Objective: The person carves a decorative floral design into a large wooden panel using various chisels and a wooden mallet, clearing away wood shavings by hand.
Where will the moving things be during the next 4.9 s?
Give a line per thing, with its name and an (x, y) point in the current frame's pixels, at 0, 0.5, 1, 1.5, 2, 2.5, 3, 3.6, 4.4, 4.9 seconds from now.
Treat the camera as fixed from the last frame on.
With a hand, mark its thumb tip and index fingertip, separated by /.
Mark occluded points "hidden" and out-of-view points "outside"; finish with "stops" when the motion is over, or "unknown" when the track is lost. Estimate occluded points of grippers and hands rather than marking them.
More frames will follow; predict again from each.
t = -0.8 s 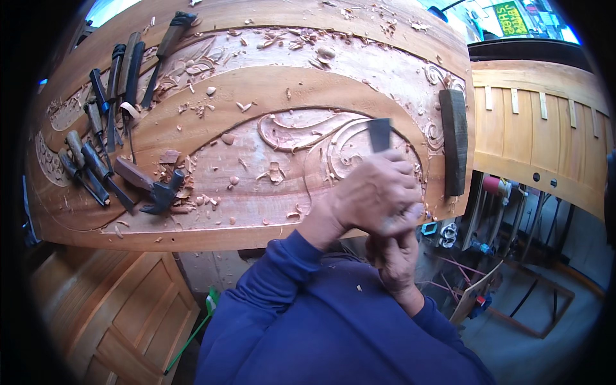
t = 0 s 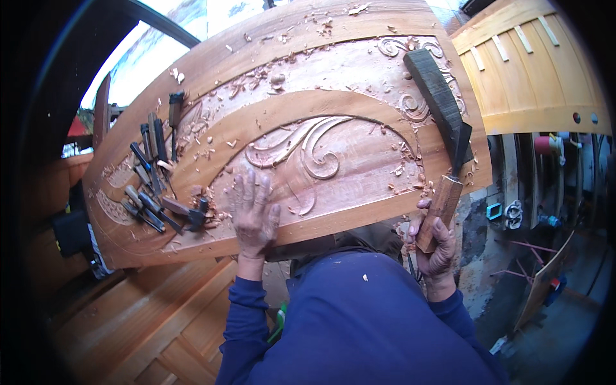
wide flat chisel with wooden handle: (449, 190) (364, 239) (296, 228) (295, 220) (298, 218) (310, 210) (308, 224) (318, 223) (331, 223) (329, 203)
left hand: (278, 204)/(267, 178) (312, 200)/(327, 177) (308, 243)/(312, 233) (308, 234)/(308, 225) (308, 233)/(311, 225) (325, 215)/(327, 209) (319, 232)/(324, 223) (331, 230)/(332, 218) (345, 224)/(345, 218) (336, 205)/(344, 195)
right hand: (436, 220)/(432, 198) (357, 262)/(364, 237) (287, 243)/(284, 239) (285, 233)/(284, 227) (290, 235)/(288, 227) (307, 222)/(303, 214) (304, 238)/(301, 231) (311, 240)/(307, 236) (333, 239)/(327, 226) (326, 223)/(323, 208)

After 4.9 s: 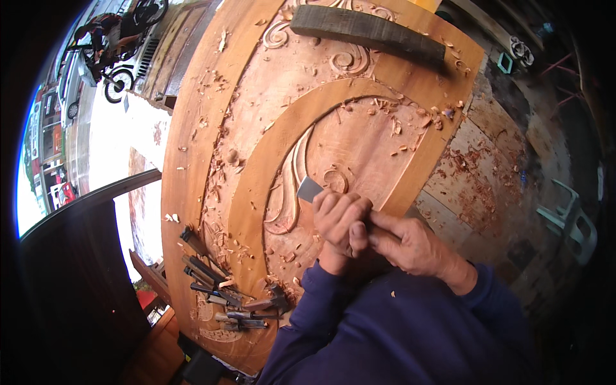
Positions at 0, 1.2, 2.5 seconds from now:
wide flat chisel with wooden handle: (359, 219) (360, 244) (382, 255)
left hand: (363, 220)/(367, 199) (375, 245)/(374, 235) (401, 256)/(393, 243)
right hand: (371, 238)/(361, 224) (356, 275)/(359, 255) (392, 281)/(393, 266)

